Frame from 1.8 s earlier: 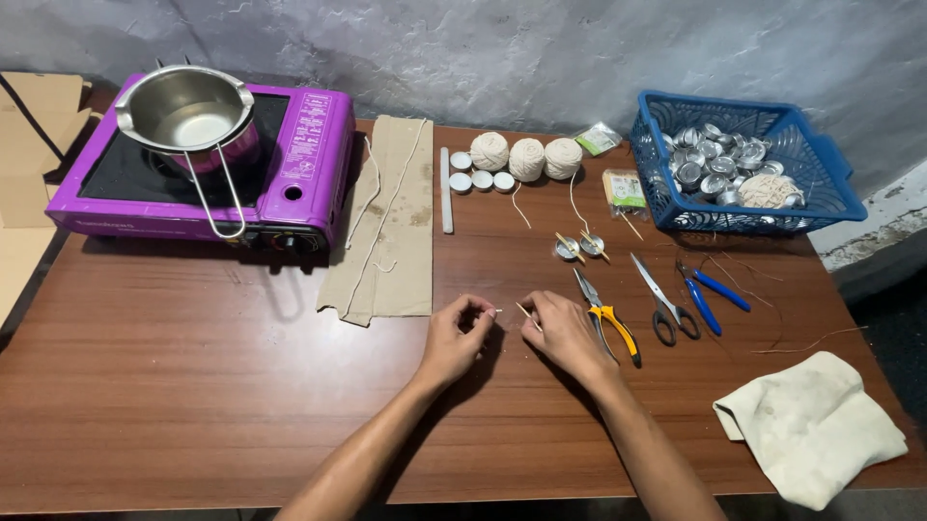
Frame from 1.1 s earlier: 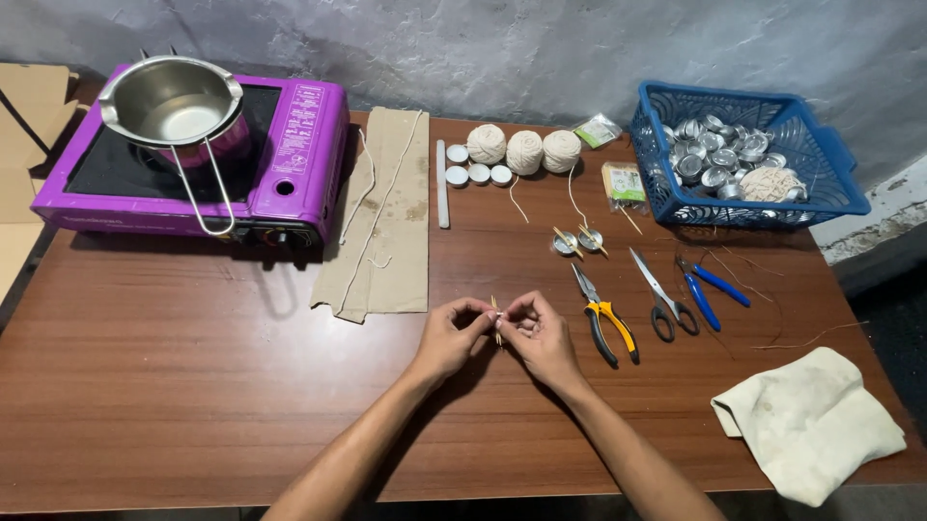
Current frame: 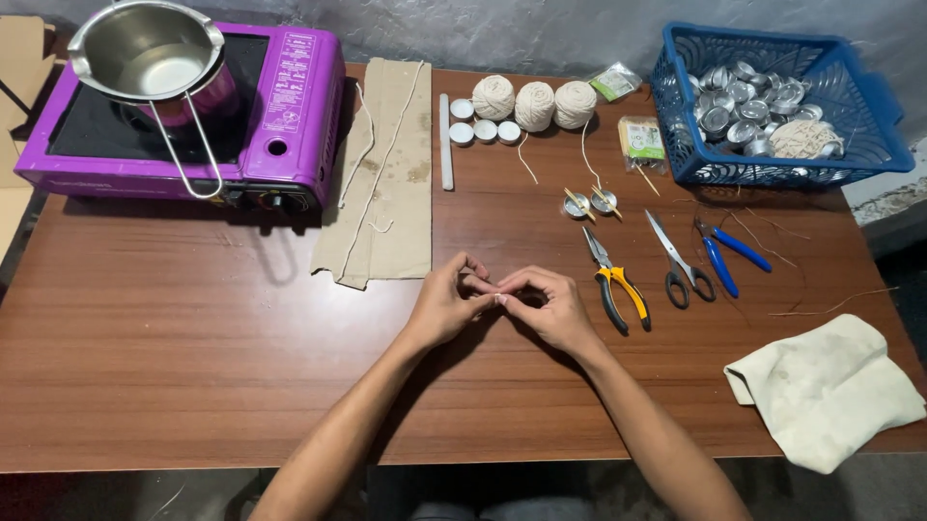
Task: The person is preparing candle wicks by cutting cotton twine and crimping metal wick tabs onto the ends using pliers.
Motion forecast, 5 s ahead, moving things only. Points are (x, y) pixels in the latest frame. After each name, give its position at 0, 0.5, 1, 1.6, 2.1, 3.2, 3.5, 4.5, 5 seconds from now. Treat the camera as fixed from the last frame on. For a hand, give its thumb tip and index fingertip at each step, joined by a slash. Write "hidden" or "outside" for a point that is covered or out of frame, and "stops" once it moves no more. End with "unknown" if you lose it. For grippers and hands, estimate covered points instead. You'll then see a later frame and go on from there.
thin wooden sticks: (492, 292) (507, 285) (511, 273) (512, 274) (512, 277) (500, 300) (501, 302) (517, 295) (515, 295)
left hand: (499, 303)/(489, 280) (500, 292)/(506, 285) (494, 289)/(499, 284) (494, 287)/(498, 284) (494, 290)/(498, 287) (488, 303)/(494, 302) (487, 305)/(492, 308) (506, 310)/(510, 304) (504, 314)/(506, 309)
right hand: (500, 298)/(498, 292) (518, 283)/(518, 279) (538, 266)/(538, 264) (533, 270)/(533, 273) (518, 281)/(518, 282) (516, 300)/(510, 297) stops

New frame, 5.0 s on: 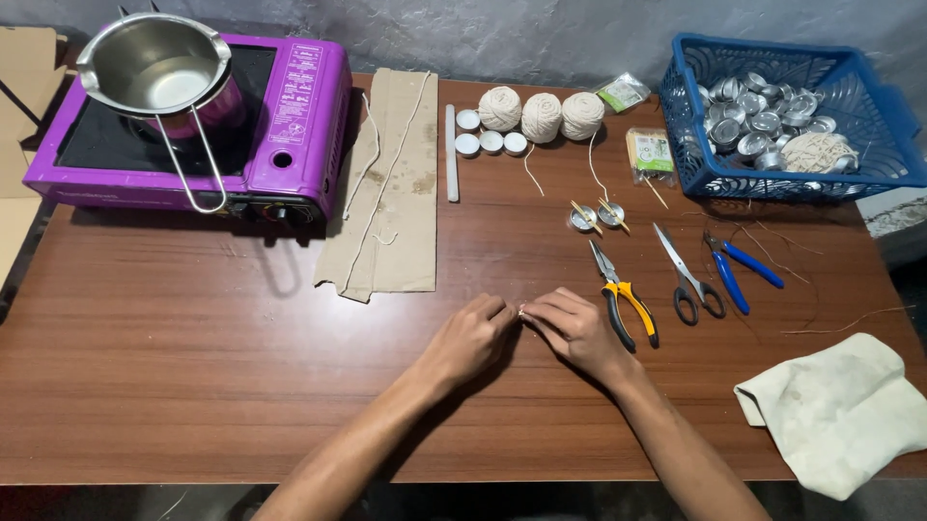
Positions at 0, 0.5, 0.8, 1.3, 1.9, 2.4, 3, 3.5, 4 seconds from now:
thin copper wire: (728, 224) (728, 224) (728, 224) (728, 224) (728, 224) (728, 224) (717, 218) (722, 252) (561, 320)
right hand: (526, 314)/(517, 314) (525, 314)/(518, 308) (525, 311)/(520, 313) (524, 312)/(519, 311) (524, 313)/(521, 312) (554, 296)/(552, 288) (713, 220)/(718, 226) (720, 257)/(718, 252) (568, 331)/(566, 308)

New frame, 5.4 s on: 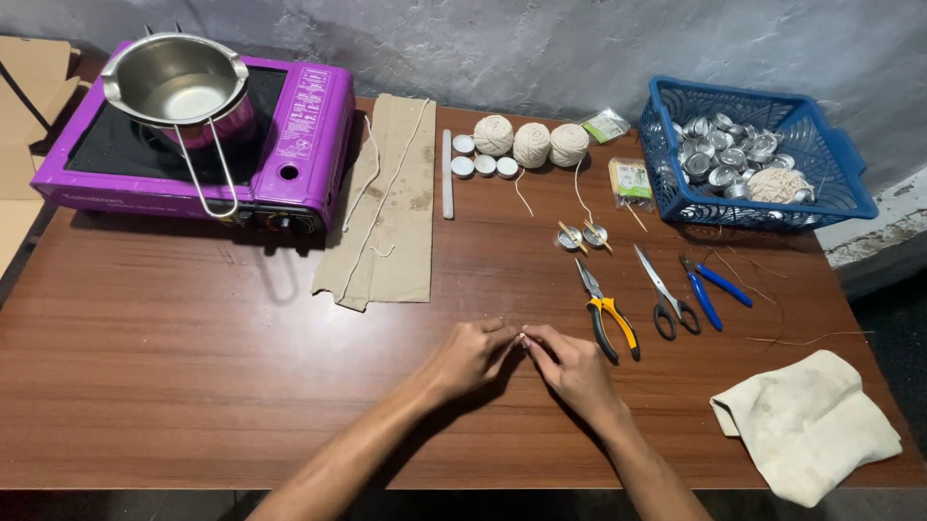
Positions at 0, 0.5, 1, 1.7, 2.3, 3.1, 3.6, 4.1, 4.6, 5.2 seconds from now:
right hand: (525, 341)/(520, 334) (527, 336)/(523, 333) (529, 339)/(521, 336) (526, 340)/(522, 338) (526, 340)/(520, 333) (533, 346)/(527, 333) (536, 348)/(531, 329) (528, 360)/(524, 329) (529, 352)/(527, 338) (535, 344)/(531, 342)

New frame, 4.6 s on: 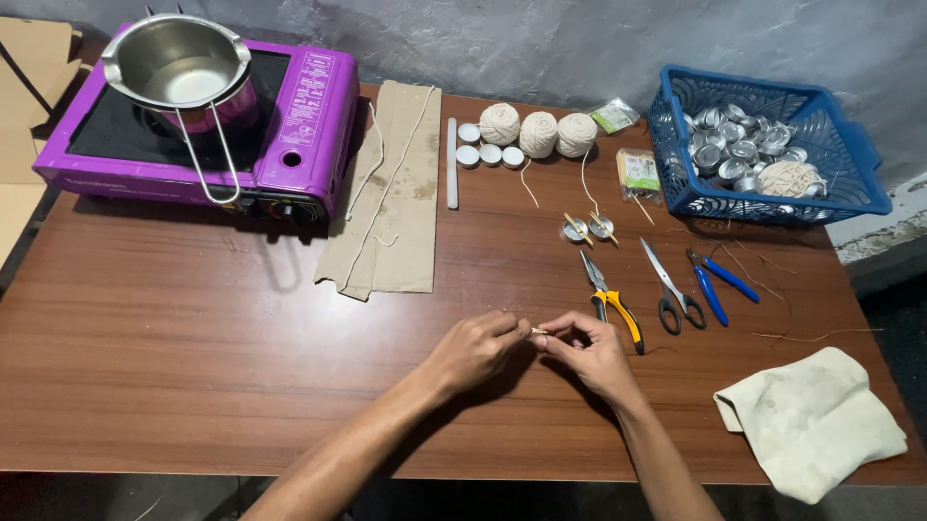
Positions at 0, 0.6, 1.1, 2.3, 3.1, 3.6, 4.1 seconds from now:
right hand: (533, 345)/(532, 332) (539, 337)/(536, 336) (545, 340)/(553, 320) (540, 337)/(537, 332) (535, 337)/(534, 330) (543, 357)/(540, 348) (543, 346)/(538, 337)

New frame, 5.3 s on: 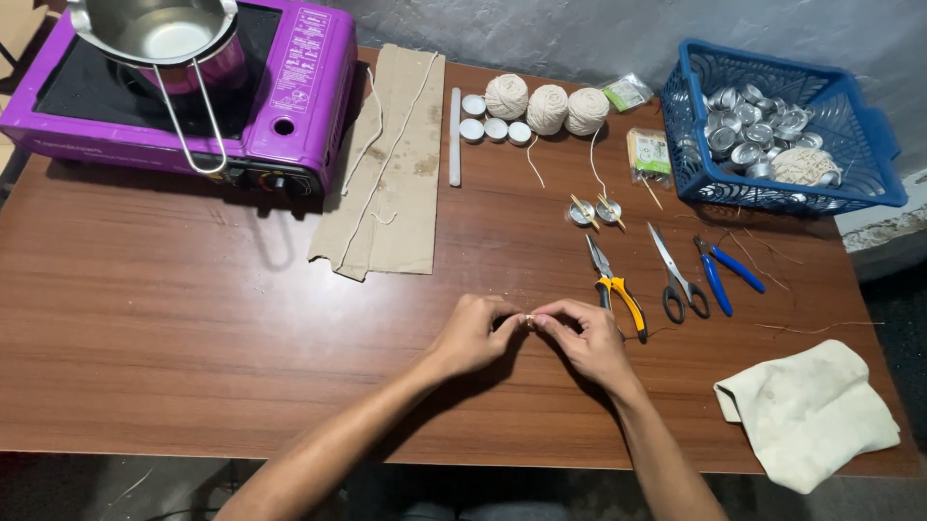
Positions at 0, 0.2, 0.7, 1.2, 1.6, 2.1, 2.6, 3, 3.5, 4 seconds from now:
left hand: (522, 321)/(531, 319) (518, 321)/(516, 327) (519, 317)/(511, 323) (516, 310)/(520, 319) (528, 316)/(524, 322) (527, 330)/(521, 332) (524, 314)/(527, 322) stops
right hand: (537, 318)/(532, 314) (538, 320)/(530, 314) (537, 313)/(530, 304) (536, 312)/(541, 310) (545, 313)/(553, 284) (543, 313)/(536, 305) (543, 307)/(531, 293) (545, 312)/(534, 317) (534, 315)/(525, 326) (550, 339)/(542, 321)

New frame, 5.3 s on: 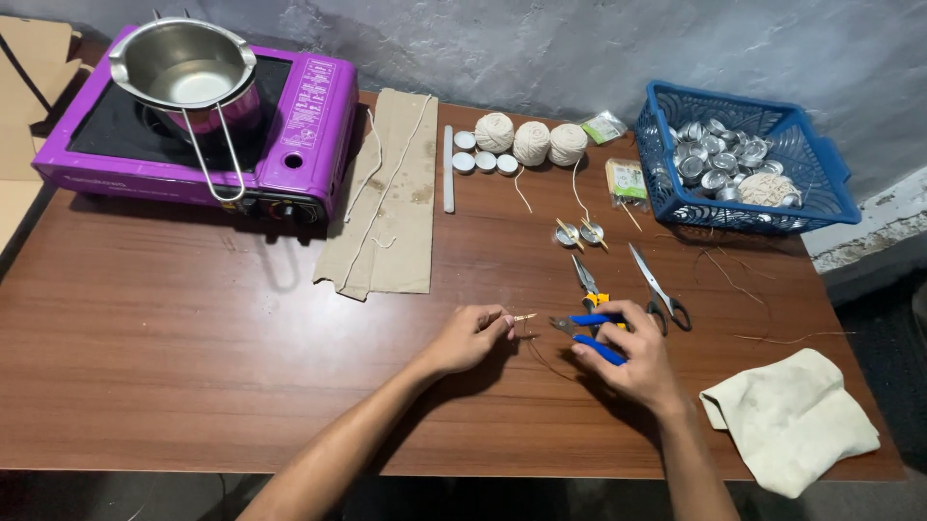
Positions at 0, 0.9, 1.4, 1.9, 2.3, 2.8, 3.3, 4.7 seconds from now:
thin copper wire: (533, 346) (529, 340) (528, 340) (522, 327) stops
blue-handled wire cutters: (588, 333) (564, 334) (564, 335) (555, 335) stops
right hand: (576, 344)/(605, 353) (556, 341)/(584, 352) (554, 340)/(583, 351) (543, 341)/(566, 354) (542, 342)/(565, 355) (543, 344)/(567, 357) (548, 343)/(575, 353) (544, 343)/(566, 358)

